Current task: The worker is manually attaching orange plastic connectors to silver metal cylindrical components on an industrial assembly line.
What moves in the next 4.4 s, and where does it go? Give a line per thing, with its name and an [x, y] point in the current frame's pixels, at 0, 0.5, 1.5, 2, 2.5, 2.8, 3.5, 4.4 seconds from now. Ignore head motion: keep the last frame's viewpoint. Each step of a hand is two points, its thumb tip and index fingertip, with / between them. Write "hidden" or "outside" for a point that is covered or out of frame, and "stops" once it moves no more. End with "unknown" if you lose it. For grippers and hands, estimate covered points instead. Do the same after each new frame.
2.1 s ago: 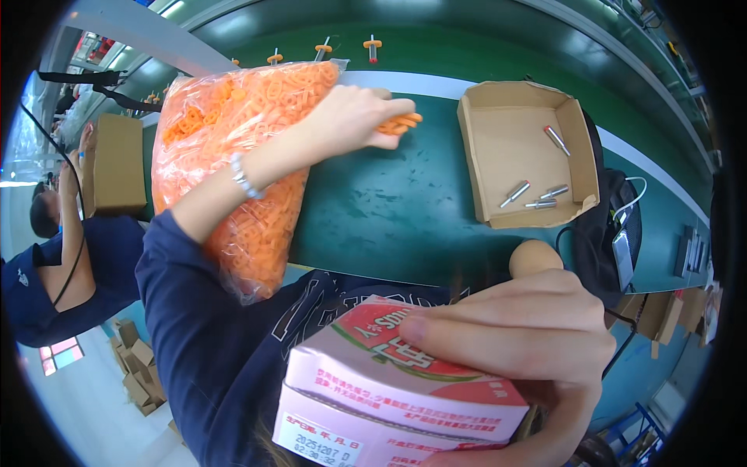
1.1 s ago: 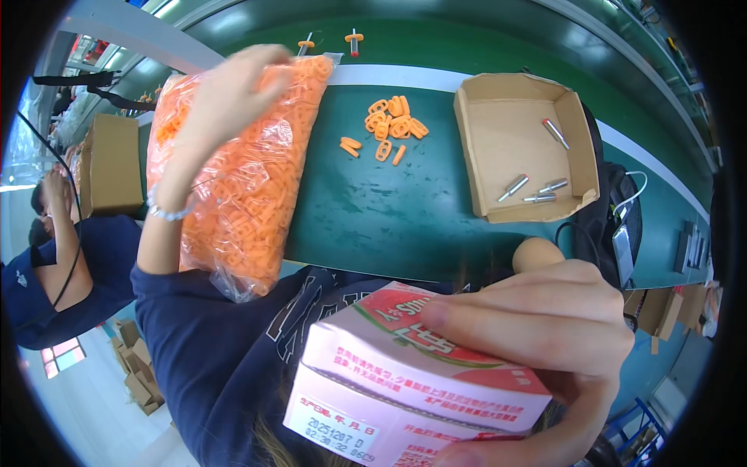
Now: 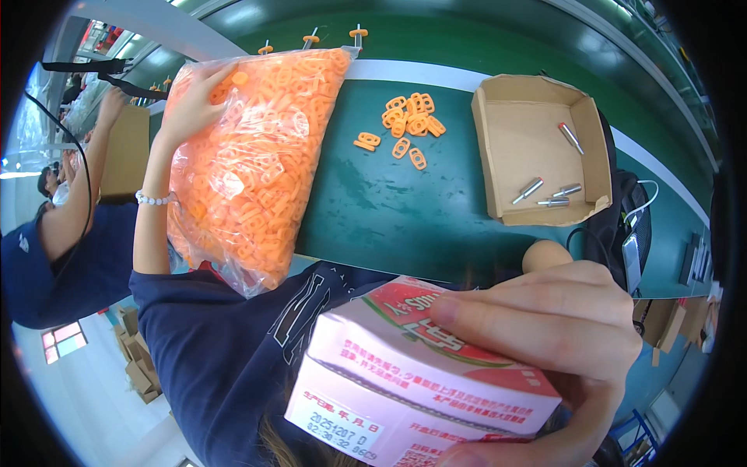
pink drink carton: [418, 374] [414, 369] [408, 386] [448, 418] [455, 413] [448, 400] [469, 368] [463, 375]
handful of orange connectors: hidden hidden hidden hidden hidden hidden [209, 91] [409, 128]
left hand: [223, 100]/[237, 62] [225, 87]/[236, 69] [241, 95]/[243, 68] [239, 95]/[238, 59] [238, 95]/[246, 61] [240, 91]/[249, 61] [213, 100]/[213, 79] [389, 132]/[411, 118]
right hand: outside/[430, 463] outside/[413, 465] outside/[395, 464] outside outside outside outside/[466, 457] outside/[446, 456]

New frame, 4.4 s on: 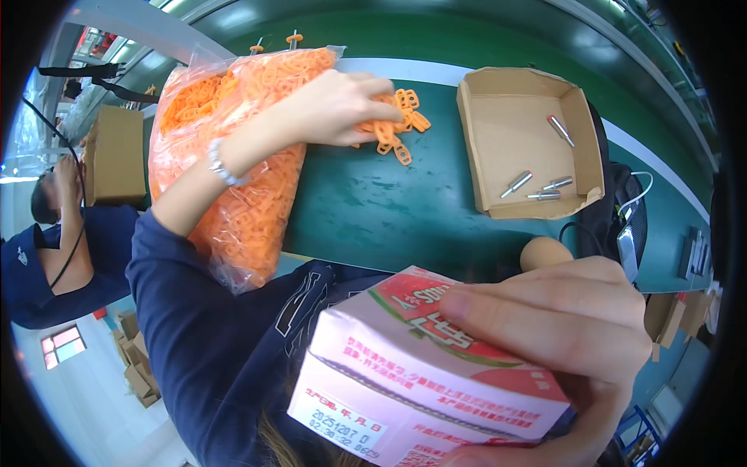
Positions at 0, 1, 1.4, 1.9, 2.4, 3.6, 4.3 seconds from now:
pink drink carton: [425, 368] [432, 372] [455, 371] [422, 368] [424, 355] hidden hidden
handful of orange connectors: [378, 119] [425, 147] [441, 161] [441, 161] [441, 161] hidden hidden
left hand: [372, 129]/[393, 115] [437, 176]/[457, 134] [318, 127]/[318, 82] [200, 111]/[206, 83] [219, 118]/[226, 79] [249, 113]/[241, 75] [249, 110]/[244, 82]
right hand: outside/[403, 456] [437, 446]/[412, 452] [467, 425]/[442, 428] [438, 434]/[413, 440] [412, 438]/[395, 422] unknown

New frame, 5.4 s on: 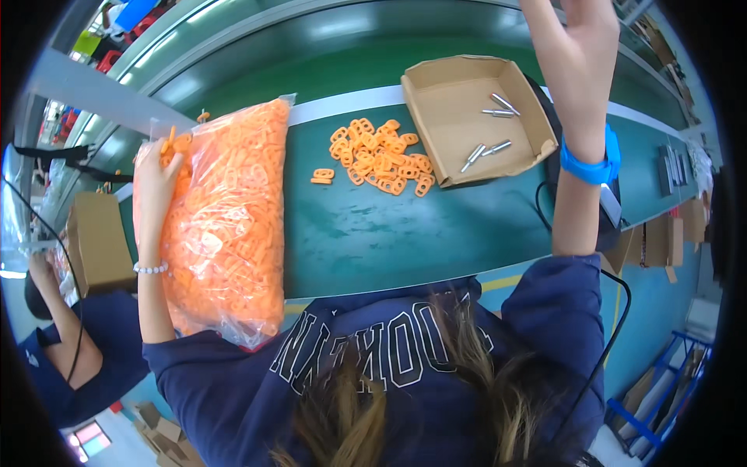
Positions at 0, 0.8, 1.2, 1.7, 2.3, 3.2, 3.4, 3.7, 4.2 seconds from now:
handful of orange connectors: [173, 149] [157, 122] [333, 133] [359, 161] [351, 174] hidden hidden hidden hidden
red-tipped metal cylinder: [505, 104] [505, 104] [505, 104] [505, 104] [507, 108] [509, 113] [507, 111] [469, 48] [464, 42]
orange plastic connector: hidden hidden hidden hidden hidden [319, 175] [325, 162] [340, 75] [430, 29]
left hand: [177, 153]/[169, 142] [162, 119]/[161, 110] [345, 135]/[344, 129] [371, 180]/[359, 150] [352, 218]/[326, 169] [329, 184]/[324, 169] [331, 172]/[323, 167] [335, 87]/[321, 60] [420, 57]/[412, 39]
right hand: outside [476, 37]/[471, 7] [419, 104]/[408, 80] [409, 127]/[400, 117] [485, 94]/[478, 72] [511, 119]/[510, 106] [509, 114]/[512, 104] [466, 64]/[465, 51] [463, 70]/[472, 42]

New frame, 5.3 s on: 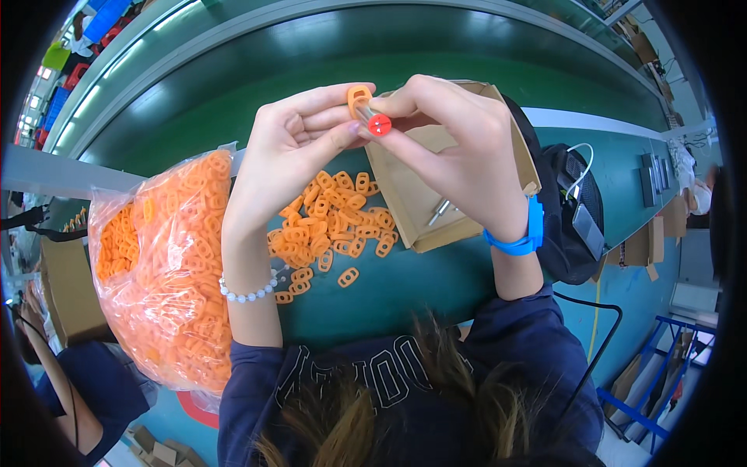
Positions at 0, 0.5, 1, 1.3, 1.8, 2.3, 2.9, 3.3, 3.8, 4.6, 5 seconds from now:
red-tipped metal cylinder: [372, 118] [364, 128] [386, 143] [324, 104] [276, 112] stops
red-tipped metal cylinder: [438, 212] [438, 212] [438, 212] [438, 212] [442, 192] [403, 136] [371, 98] stops
orange plastic connector: [360, 100] [355, 113] [390, 121] [320, 91] [274, 105] stops
orange plastic connector: hidden hidden hidden hidden hidden [307, 178] [343, 87] [360, 89] [366, 98] [370, 88] [365, 88]
left hand: [360, 122]/[368, 87] [356, 131]/[366, 99] [349, 114]/[362, 97] [308, 87]/[315, 80] [279, 144]/[291, 120] [303, 183]/[308, 161] [341, 93]/[342, 84] [360, 99]/[365, 86] [363, 105]/[372, 85] [370, 108]/[376, 84] [362, 109]/[369, 84]
right hand: [379, 130]/[383, 111] [372, 134]/[384, 123] [401, 138]/[403, 114] [460, 185]/[449, 174] [464, 186]/[462, 176] [415, 137]/[405, 122] [387, 111]/[381, 87] [387, 108]/[382, 88] [383, 112]/[376, 93] [383, 110]/[373, 86] [379, 114]/[369, 93]

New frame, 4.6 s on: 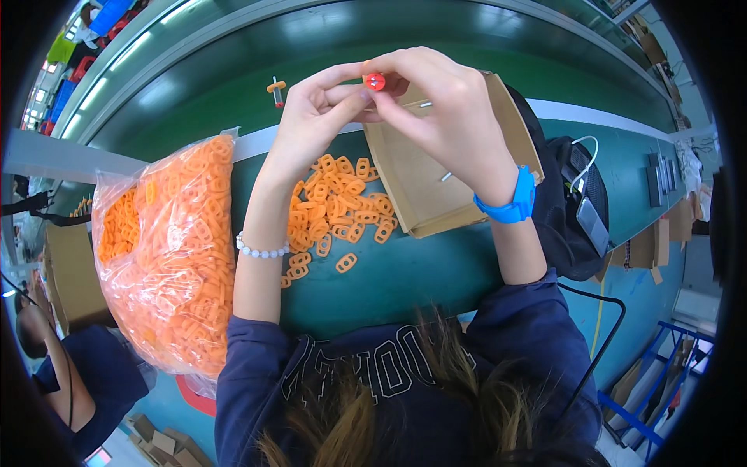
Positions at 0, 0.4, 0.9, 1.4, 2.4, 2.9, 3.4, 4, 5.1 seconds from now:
red-tipped metal cylinder: [372, 81] [379, 79] [357, 79] [319, 82] [260, 100] stops
red-tipped metal cylinder: [425, 105] [425, 105] [425, 105] [439, 118] [441, 114] [368, 109] [376, 77] [384, 86] [381, 95]
orange plastic connector: [369, 70] [373, 66] [356, 67] [320, 71] [259, 93] stops
orange plastic connector: hidden hidden hidden hidden [299, 163] [323, 101] [345, 76] [370, 81] [375, 83]
left hand: [370, 91]/[377, 69] [363, 92]/[370, 69] [338, 84]/[344, 73] [304, 76]/[313, 67] [303, 168]/[300, 148] [331, 102]/[332, 89] [350, 77]/[352, 70] [367, 91]/[372, 72] [365, 98]/[370, 74]
right hand: [382, 91]/[372, 68] [378, 95]/[368, 75] [453, 109]/[441, 74] [458, 126]/[452, 111] [449, 120]/[445, 111] [389, 118]/[380, 98] [396, 87]/[385, 66] [389, 94]/[376, 81] [379, 96]/[396, 93]

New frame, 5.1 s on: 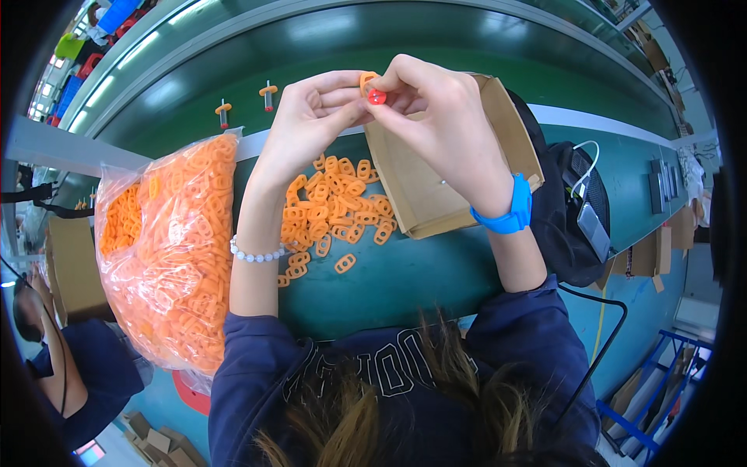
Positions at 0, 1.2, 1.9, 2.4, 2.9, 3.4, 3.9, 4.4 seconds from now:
red-tipped metal cylinder: [375, 93] [324, 92] [290, 92] stops
red-tipped metal cylinder: hidden [445, 170] [425, 125] [411, 69] [397, 78] [399, 79] [392, 82] [387, 82]
orange plastic connector: [369, 82] [322, 84] [287, 90] stops
orange plastic connector: hidden hidden [326, 124] [367, 78] [372, 66] [383, 69] stops
left hand: [365, 101]/[371, 78] [305, 89]/[311, 74] [333, 128]/[327, 126] [375, 94]/[375, 79] [375, 83]/[370, 57] [386, 88]/[379, 60] [388, 95]/[384, 65] [386, 96]/[379, 66]
right hand: [378, 98]/[395, 96] [460, 164]/[456, 136] [445, 135]/[444, 124] [419, 89]/[414, 54] [400, 94]/[408, 73] [399, 91]/[403, 74] [396, 92]/[400, 78] [392, 91]/[404, 85]

